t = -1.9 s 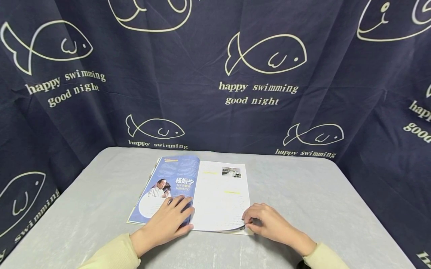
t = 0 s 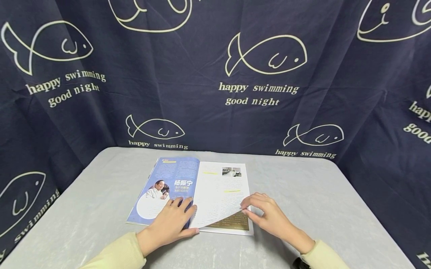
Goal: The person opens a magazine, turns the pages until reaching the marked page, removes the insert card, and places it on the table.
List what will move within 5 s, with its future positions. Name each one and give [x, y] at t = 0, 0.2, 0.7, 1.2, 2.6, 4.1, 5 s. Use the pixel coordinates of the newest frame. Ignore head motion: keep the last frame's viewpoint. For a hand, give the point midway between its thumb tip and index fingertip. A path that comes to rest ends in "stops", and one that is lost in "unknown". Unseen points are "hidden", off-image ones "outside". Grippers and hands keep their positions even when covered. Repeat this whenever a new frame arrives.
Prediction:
magazine page: [221, 192] [221, 192] [220, 190] [216, 186] [200, 180] [188, 181] [177, 184]
left hand: [201, 220] [201, 219] [201, 218] [200, 211] [198, 210] [196, 213] [196, 213]
right hand: [247, 212] [247, 212] [248, 204] [248, 205] [244, 206] [241, 187] [237, 185]

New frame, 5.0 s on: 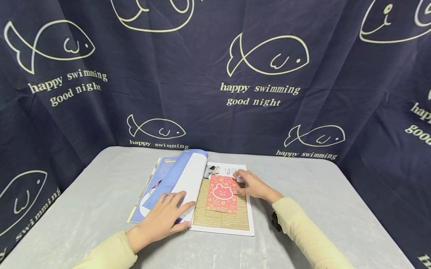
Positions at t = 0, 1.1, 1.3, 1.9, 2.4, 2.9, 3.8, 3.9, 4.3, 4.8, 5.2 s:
magazine page: [178, 184] [168, 188] stops
red card with bear design: [222, 194] [222, 193] [223, 193] [223, 193] [223, 193] [222, 193] [222, 192] [222, 191] [221, 190] [227, 186] [235, 186]
right hand: [238, 185] [235, 187] [235, 187] [235, 186] [235, 185] [235, 184] [236, 180] [236, 179] [236, 176] [243, 173] [251, 173]

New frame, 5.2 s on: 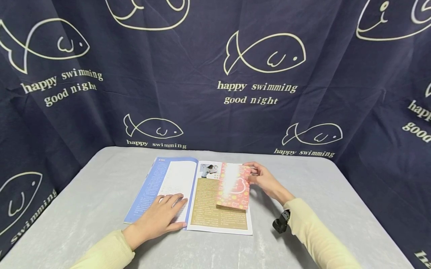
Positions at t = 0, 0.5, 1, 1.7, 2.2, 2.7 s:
red card with bear design: [233, 185] [248, 188] [262, 187] [273, 189] [272, 191] [272, 194]
right hand: [249, 172] [262, 174] [275, 174] [284, 175] [282, 177] unknown

